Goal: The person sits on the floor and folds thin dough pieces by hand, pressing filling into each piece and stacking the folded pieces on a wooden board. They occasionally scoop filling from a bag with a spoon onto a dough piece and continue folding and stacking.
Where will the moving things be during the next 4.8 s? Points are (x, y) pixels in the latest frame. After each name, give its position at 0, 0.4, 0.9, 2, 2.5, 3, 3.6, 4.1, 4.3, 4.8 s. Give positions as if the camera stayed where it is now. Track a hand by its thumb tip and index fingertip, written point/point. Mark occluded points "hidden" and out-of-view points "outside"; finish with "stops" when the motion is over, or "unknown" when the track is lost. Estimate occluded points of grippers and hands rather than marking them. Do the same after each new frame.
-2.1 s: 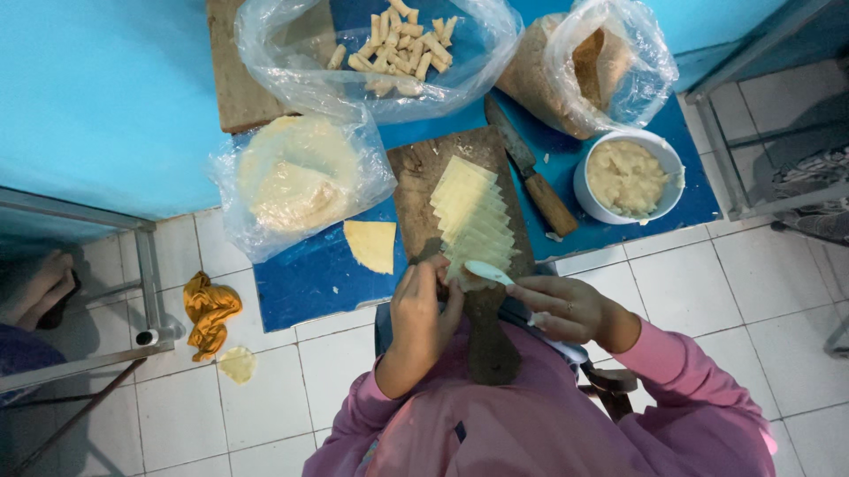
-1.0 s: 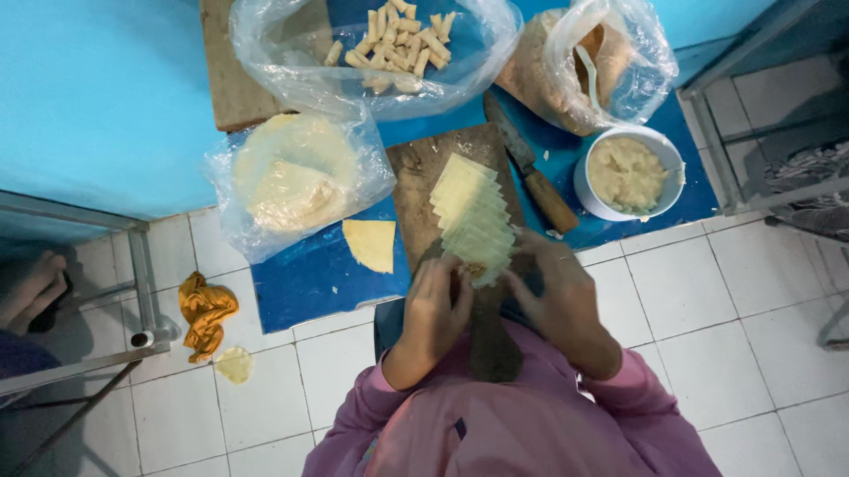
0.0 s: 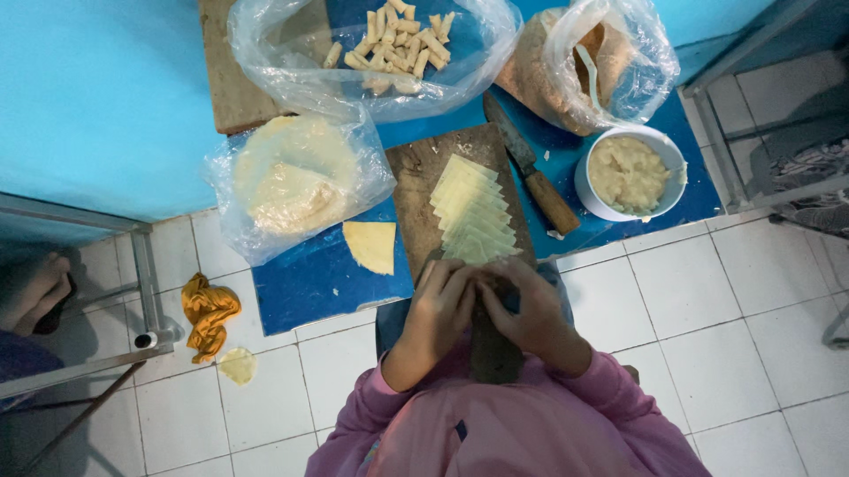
thin dough wrapper: (478, 270) (482, 273) (481, 277) (474, 264) (473, 262) (469, 252) (463, 245) (462, 238) (480, 228) (475, 270)
left hand: (471, 287)/(472, 268) (471, 290)/(476, 268) (472, 290)/(474, 272) (467, 282)/(469, 266) (466, 281)/(469, 264) (461, 270)/(466, 253) (463, 263)/(462, 253) (458, 256)/(446, 233) (460, 260)/(447, 235) (493, 282)/(484, 256)
right hand: (484, 287)/(495, 265) (491, 278)/(511, 258) (501, 295)/(498, 273) (491, 274)/(486, 260) (487, 281)/(482, 261) (484, 264)/(477, 232) (492, 261)/(472, 241) (484, 246)/(476, 230) (494, 231)/(517, 182) (492, 279)/(493, 211)

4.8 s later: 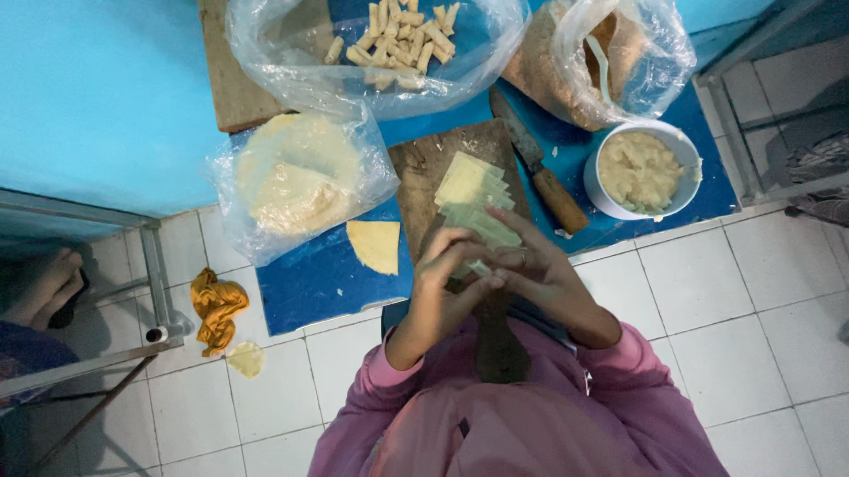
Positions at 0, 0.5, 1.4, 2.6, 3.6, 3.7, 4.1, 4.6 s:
pale plastic spoon: (601, 66) (601, 66) (601, 66) (601, 66) (601, 66) (601, 66) (601, 66) (613, 87)
plastic bag of brown filling: (602, 61) (602, 61) (602, 61) (579, 83) stops
white bowl of paste: (643, 170) (643, 170) (651, 168) (666, 178) stops
thin dough wrapper: (480, 269) outside stops
left hand: (499, 281)/(489, 255) (455, 266)/(439, 237) (455, 266)/(447, 244) (454, 270)/(447, 247) (463, 271)/(456, 249) (462, 271)/(458, 247) (475, 263)/(460, 236) (467, 268)/(456, 241)
right hand: (498, 278)/(499, 208) (498, 184)/(477, 115) (611, 207)/(725, 89) (566, 175)/(550, 122) (606, 113)/(591, 64) (616, 119)/(586, 62) (567, 159)/(559, 100) (624, 76)/(636, 30)

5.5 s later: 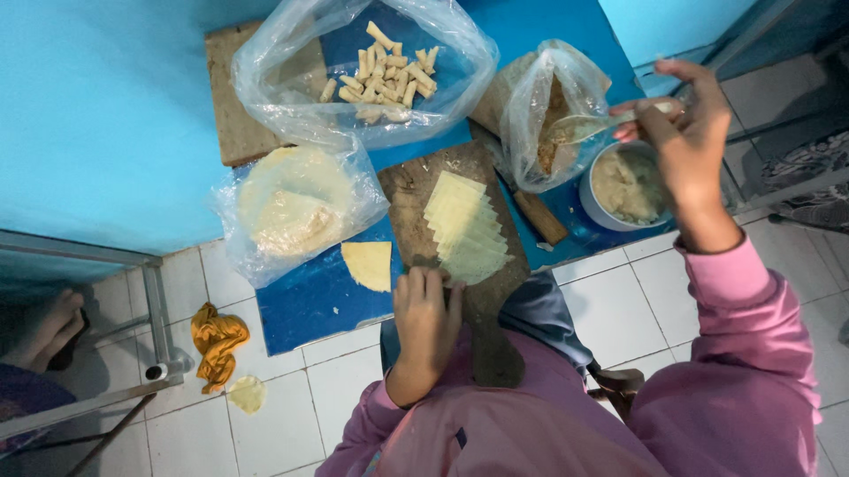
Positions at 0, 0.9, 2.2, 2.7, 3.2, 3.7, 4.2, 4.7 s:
pale plastic spoon: (604, 122) (497, 271) (551, 140) stops
left hand: (459, 285)/(446, 278) (443, 283)/(432, 267) (454, 291)/(456, 278) (460, 291)/(457, 271) (464, 306)/(461, 281) (459, 296)/(463, 277) (458, 283)/(460, 272) (462, 285)/(462, 268)
right hand: (645, 103)/(662, 72) (530, 279)/(543, 259) (494, 286)/(501, 243) (475, 290)/(485, 270) (490, 301)/(477, 278) (483, 288)/(478, 273) (479, 273)/(467, 237) (477, 280)/(464, 250)

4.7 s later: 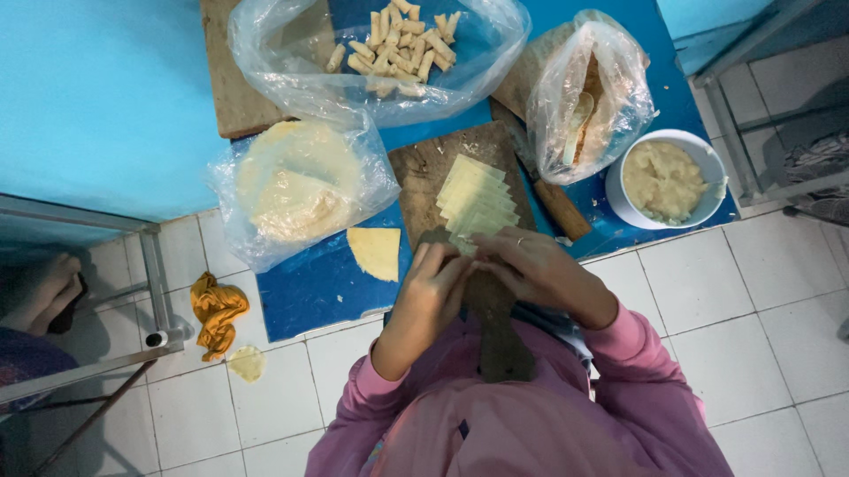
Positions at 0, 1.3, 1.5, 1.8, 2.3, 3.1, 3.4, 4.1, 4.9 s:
pale plastic spoon: (578, 125) (578, 125) (578, 125) (578, 125) (578, 125) (578, 125) (583, 128) (609, 111) (620, 114)
thin dough wrapper: (468, 249) (459, 228) (454, 226) (473, 218) (471, 241) hidden hidden hidden hidden
thin dough wrapper: hidden hidden hidden (486, 248) (486, 248) (486, 248) (486, 248) (489, 244) (483, 265)
left hand: (470, 274)/(471, 257) (458, 245)/(454, 232) (455, 238)/(448, 220) (452, 239)/(445, 218) (471, 250)/(448, 205) (468, 259)/(455, 241) (467, 254)/(458, 251) (472, 257)/(464, 242) (456, 272)/(449, 247)
right hand: (486, 269)/(475, 237) (480, 246)/(465, 222) (484, 251)/(459, 223) (492, 224)/(500, 187) (484, 253)/(483, 188) (568, 158)/(588, 107) (567, 147)/(593, 92) (616, 110)/(623, 83) (665, 122)/(681, 93)

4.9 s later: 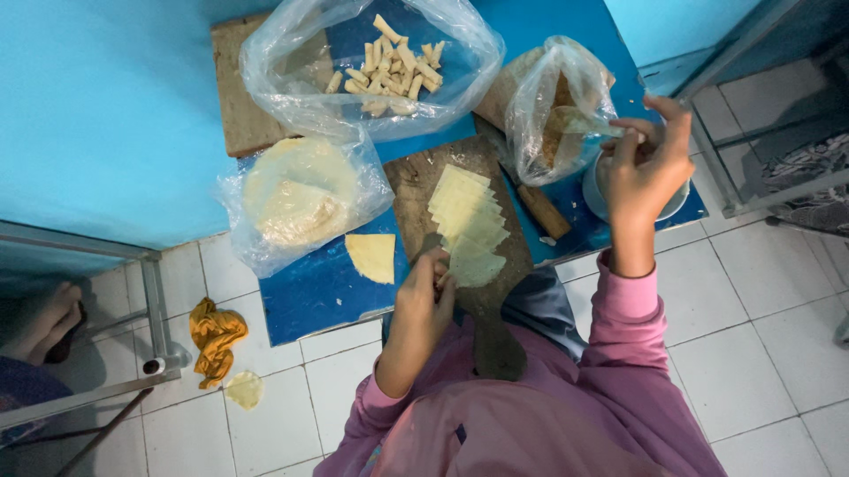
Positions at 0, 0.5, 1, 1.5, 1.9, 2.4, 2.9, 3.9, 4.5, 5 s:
pale plastic spoon: (594, 126) (514, 240) (499, 273) (601, 146) (571, 135) stops
left hand: (451, 279)/(443, 254) (450, 274)/(439, 270) (451, 272)/(442, 254) (452, 270)/(444, 256) (451, 288)/(440, 258) (449, 285)/(437, 254) (458, 286)/(459, 271) (462, 285)/(460, 268) (467, 299)/(466, 277) (459, 277)/(458, 264)
right hand: (636, 132)/(648, 106) (562, 229)/(573, 202) (530, 305)/(534, 301) (633, 172)/(659, 158) (479, 287)/(471, 245) (481, 282)/(476, 249) (495, 270)/(511, 222) (476, 290)/(481, 272) (480, 287)/(477, 253) (479, 272)/(477, 244)

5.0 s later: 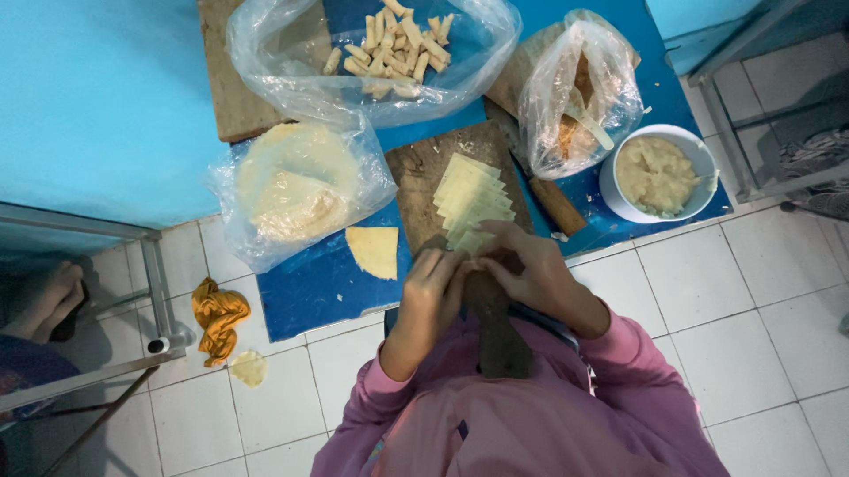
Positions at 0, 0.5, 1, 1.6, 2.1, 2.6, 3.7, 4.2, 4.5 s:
pale plastic spoon: (589, 123) (589, 123) (589, 123) (589, 123) (589, 123) (589, 123) (591, 114) (599, 114) (610, 117)
thin dough wrapper: (471, 258) (467, 251) (461, 240) (459, 234) (457, 224) (467, 243) hidden hidden hidden
thin dough wrapper: hidden hidden hidden hidden hidden hidden (484, 231) (478, 242) (474, 252)
left hand: (463, 269)/(462, 256) (463, 270)/(464, 259) (459, 263)/(461, 251) (457, 256)/(455, 245) (448, 235)/(444, 212) (478, 248)/(452, 208) (461, 240)/(453, 231) (455, 251)/(445, 241) (450, 263)/(443, 250)
right hand: (484, 263)/(483, 234) (481, 272)/(476, 250) (482, 254)/(470, 227) (477, 251)/(470, 223) (478, 246)/(464, 224) (485, 249)/(481, 188) (585, 125)/(603, 81) (609, 120)/(626, 82) (647, 116)/(670, 81)

